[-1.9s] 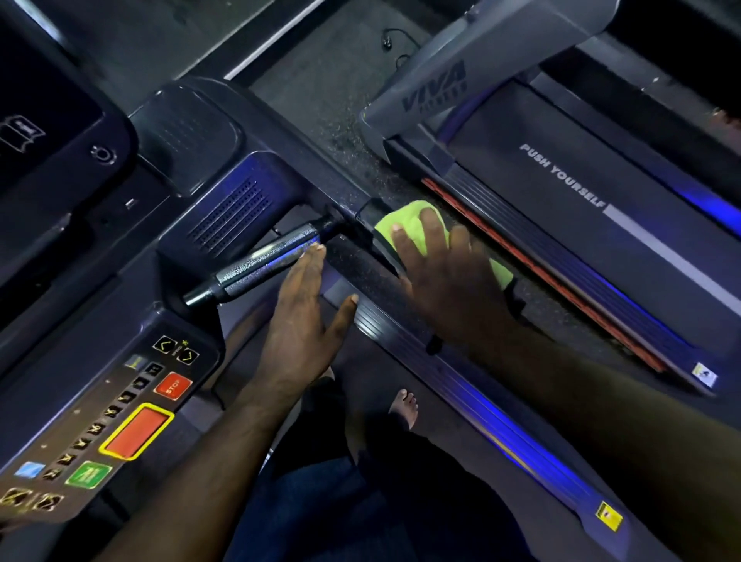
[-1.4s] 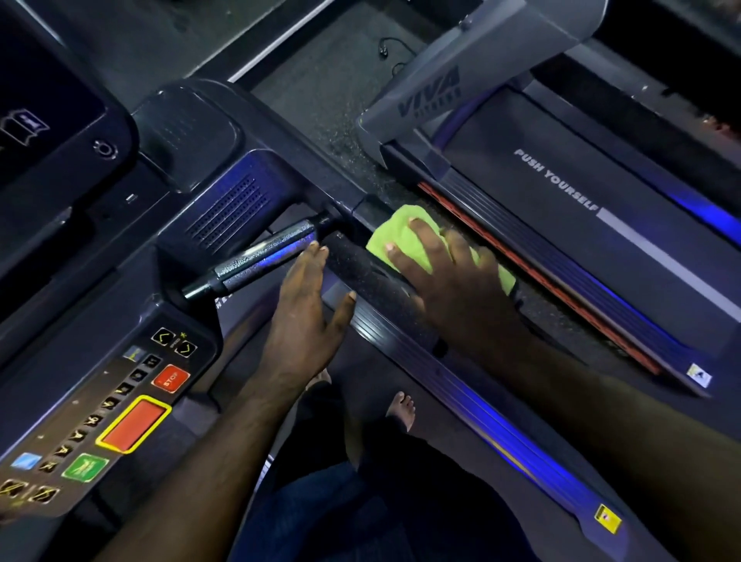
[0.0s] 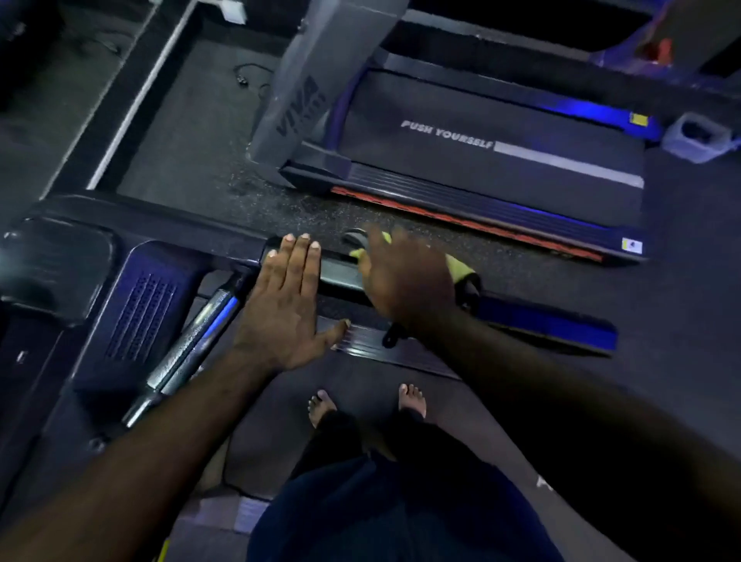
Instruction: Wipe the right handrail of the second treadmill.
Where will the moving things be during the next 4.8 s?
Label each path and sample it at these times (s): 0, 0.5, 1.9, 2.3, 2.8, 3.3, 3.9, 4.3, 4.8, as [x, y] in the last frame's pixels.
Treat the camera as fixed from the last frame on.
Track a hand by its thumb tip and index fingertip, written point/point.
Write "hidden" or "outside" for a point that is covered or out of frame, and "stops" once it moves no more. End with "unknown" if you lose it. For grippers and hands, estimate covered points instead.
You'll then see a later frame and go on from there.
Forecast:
lime green cleaning cloth: [423, 264] [527, 316] [593, 333] [566, 313] [539, 298] [453, 277] [362, 257] [345, 250] [278, 248]
left hand: [345, 317]/[306, 247] [375, 284]/[346, 254] [429, 262]/[369, 251] [415, 261]/[353, 274] [383, 284]/[352, 270] [381, 282]/[350, 269] [379, 288]/[349, 274] [382, 283]/[352, 271] [374, 327]/[362, 321]
right hand: [373, 259]/[381, 233] [546, 274]/[558, 266] [580, 324]/[547, 301] [559, 308]/[514, 290] [524, 296]/[477, 276] [440, 270]/[394, 254] [364, 253]/[322, 240] [345, 247]/[302, 228] [294, 268]/[242, 267]

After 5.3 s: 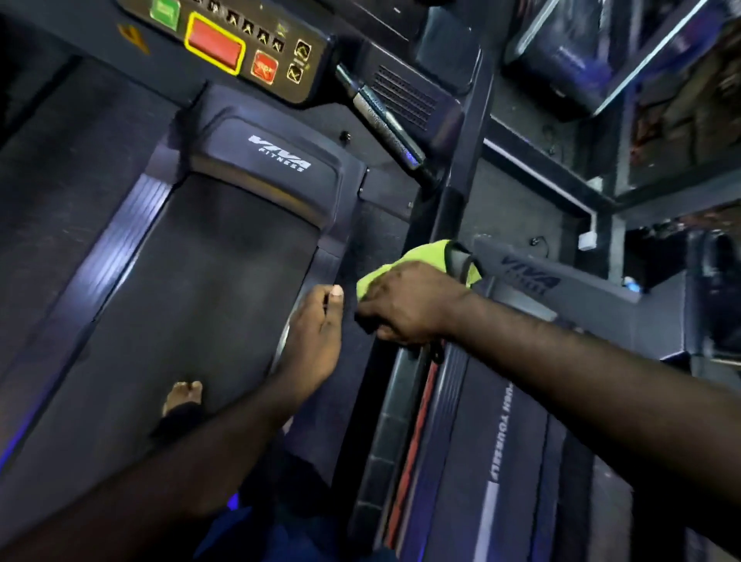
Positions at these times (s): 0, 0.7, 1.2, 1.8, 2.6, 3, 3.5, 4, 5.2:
lime green cleaning cloth: [426, 262] [458, 212] [422, 306] [394, 395] [378, 485] [378, 497] [379, 527] [371, 508] [436, 282]
left hand: [338, 285]/[344, 299] [355, 317]/[359, 315] [338, 401]/[345, 397] [290, 371]/[289, 386] [317, 376]/[314, 401] [354, 371]/[350, 376] [419, 420]/[418, 391] [419, 414]/[409, 391] [451, 258]/[425, 248]
right hand: [382, 339]/[370, 322] [384, 237]/[400, 229] [333, 313]/[354, 306] [304, 408]/[329, 396] [288, 504]/[303, 495] [313, 532]/[311, 496] [406, 538]/[424, 511] [382, 492]/[379, 488] [450, 257]/[438, 254]

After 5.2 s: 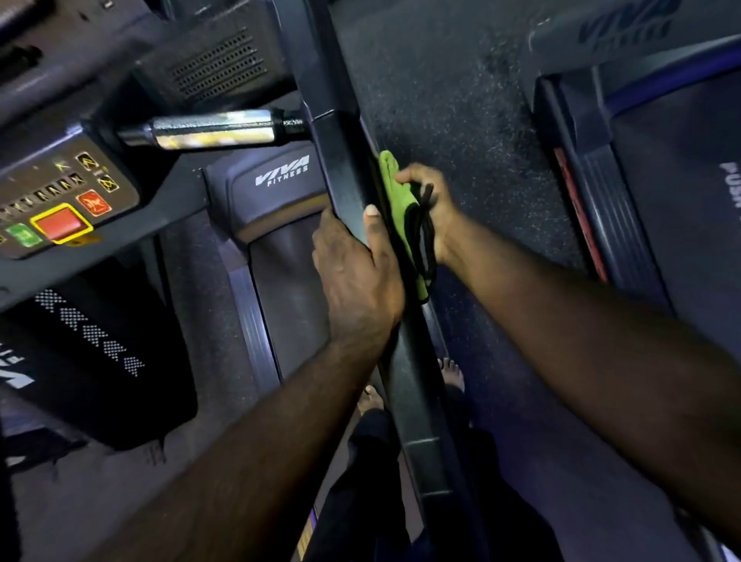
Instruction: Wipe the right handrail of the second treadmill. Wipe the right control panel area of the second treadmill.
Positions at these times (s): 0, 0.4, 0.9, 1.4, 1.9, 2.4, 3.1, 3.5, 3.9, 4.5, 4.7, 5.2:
lime green cleaning cloth: [406, 225] [408, 212] [347, 182] [334, 177] [324, 99] [312, 64] [130, 121] [178, 116] [200, 105] [152, 113] [229, 113] [219, 114]
left hand: [366, 210]/[346, 213] [369, 203]/[352, 212] [318, 230]/[321, 210] [260, 204]/[273, 210] [238, 158]/[245, 158] [203, 149]/[204, 160] [49, 147]/[63, 91] [81, 159]/[117, 103] [91, 139]/[114, 124] [95, 141]/[107, 126] [90, 139]/[106, 125] [80, 130]/[98, 123]
right hand: [399, 182]/[381, 194] [392, 176]/[376, 194] [331, 183]/[337, 120] [303, 220]/[295, 157] [292, 124]/[291, 60] [283, 97]/[275, 37] [99, 126]/[111, 81] [156, 121]/[163, 88] [171, 97]/[198, 87] [127, 130]/[141, 102] [208, 113]/[234, 92] [202, 119]/[216, 89]

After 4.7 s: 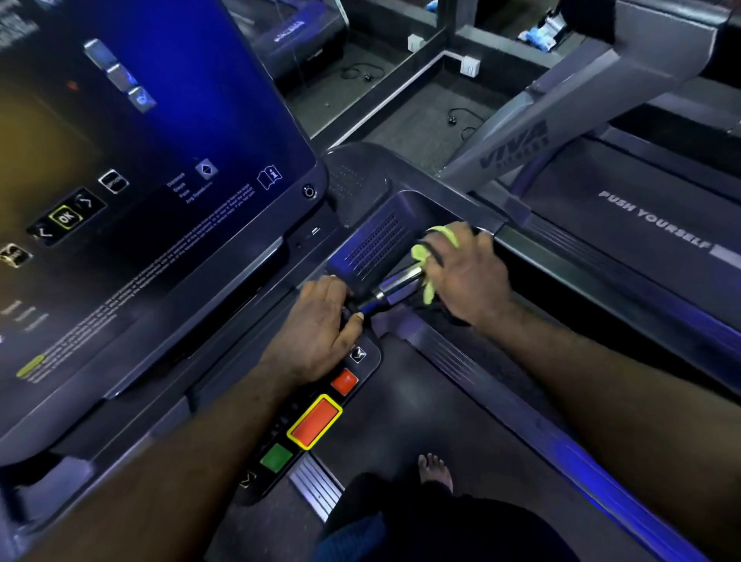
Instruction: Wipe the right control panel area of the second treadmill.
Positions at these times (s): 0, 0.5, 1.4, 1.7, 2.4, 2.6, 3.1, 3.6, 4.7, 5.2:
lime green cleaning cloth: [433, 257] [428, 260] [385, 320] [377, 319] [380, 313] [367, 302] [427, 276] [423, 267] [412, 294] [405, 302]
left hand: [359, 316]/[350, 306] [346, 314]/[348, 306] [351, 311]/[351, 310] [367, 316]/[350, 276] [358, 297]/[356, 300] [355, 299]/[350, 302] [343, 305]/[331, 261] [342, 307]/[334, 263] [347, 307]/[349, 281] [363, 304]/[358, 298]
right hand: [424, 262]/[425, 244] [418, 269]/[416, 247] [411, 276]/[407, 253] [413, 259]/[419, 257] [358, 250]/[369, 223] [358, 272]/[360, 241] [412, 246]/[415, 249] [382, 264]/[392, 256] [453, 261]/[420, 252] [453, 271]/[415, 261]

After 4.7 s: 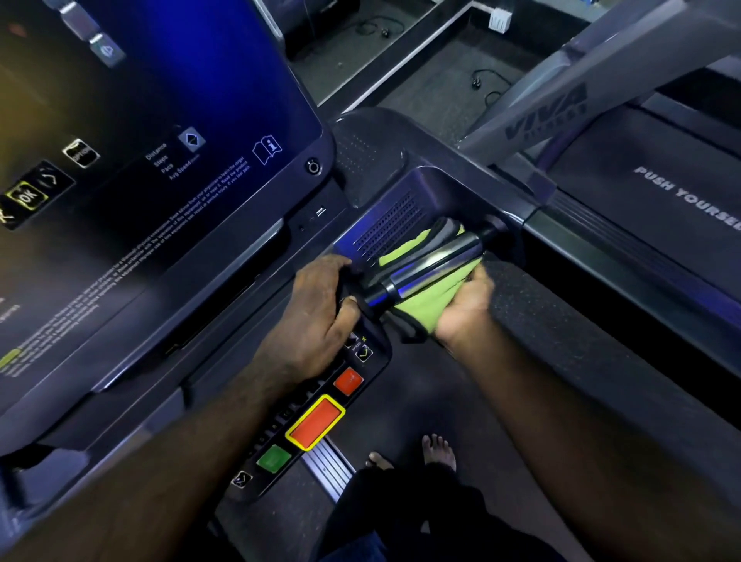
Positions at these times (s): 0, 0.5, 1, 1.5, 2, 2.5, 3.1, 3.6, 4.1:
lime green cleaning cloth: [426, 284] [418, 292] [417, 251] [462, 252] [452, 246] [364, 255] [407, 218] [416, 199] [415, 208]
left hand: [352, 302]/[356, 272] [371, 298]/[365, 289] [368, 297]/[366, 291] [393, 314]/[377, 282] [341, 279]/[325, 271] [310, 277]/[306, 289] [358, 273]/[331, 256] [376, 279]/[320, 240] [380, 279]/[309, 239]
right hand: [475, 249]/[438, 237] [473, 261]/[431, 247] [392, 281]/[397, 238] [449, 278]/[474, 239] [418, 236]/[404, 219] [394, 256]/[379, 267] [429, 217]/[410, 220] [433, 201]/[413, 204] [423, 215]/[409, 216]

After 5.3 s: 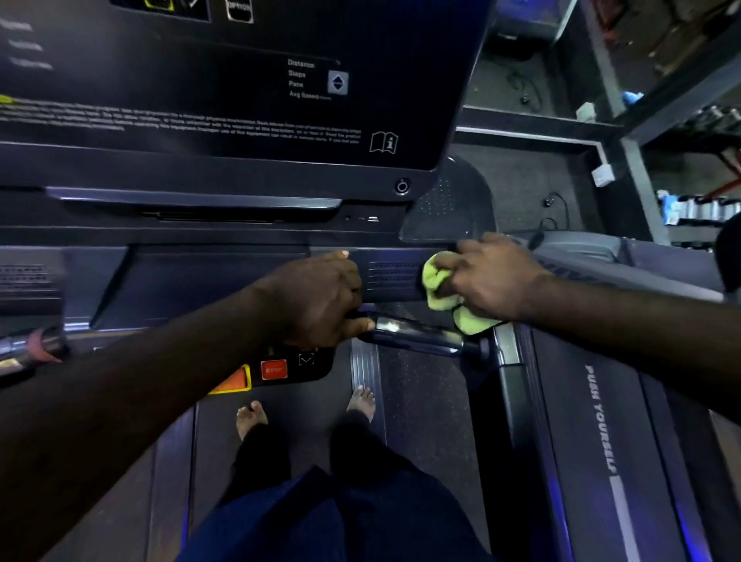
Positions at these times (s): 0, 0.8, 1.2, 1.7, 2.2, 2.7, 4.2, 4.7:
lime green cleaning cloth: [452, 292] [467, 328] [457, 320] [415, 308] [431, 309] [445, 301] [453, 155] [490, 258]
left hand: [373, 323]/[347, 314] [367, 337]/[368, 310] [361, 338]/[359, 306] [370, 338]/[354, 255] [368, 339]/[352, 240] [372, 340]/[352, 231] [409, 322]/[387, 244] [407, 323]/[389, 247]
right hand: [460, 296]/[448, 287] [448, 306]/[454, 290] [442, 305]/[444, 290] [415, 283]/[427, 265] [421, 288]/[426, 275] [436, 285]/[441, 276] [468, 159]/[462, 118] [476, 253]/[480, 236]

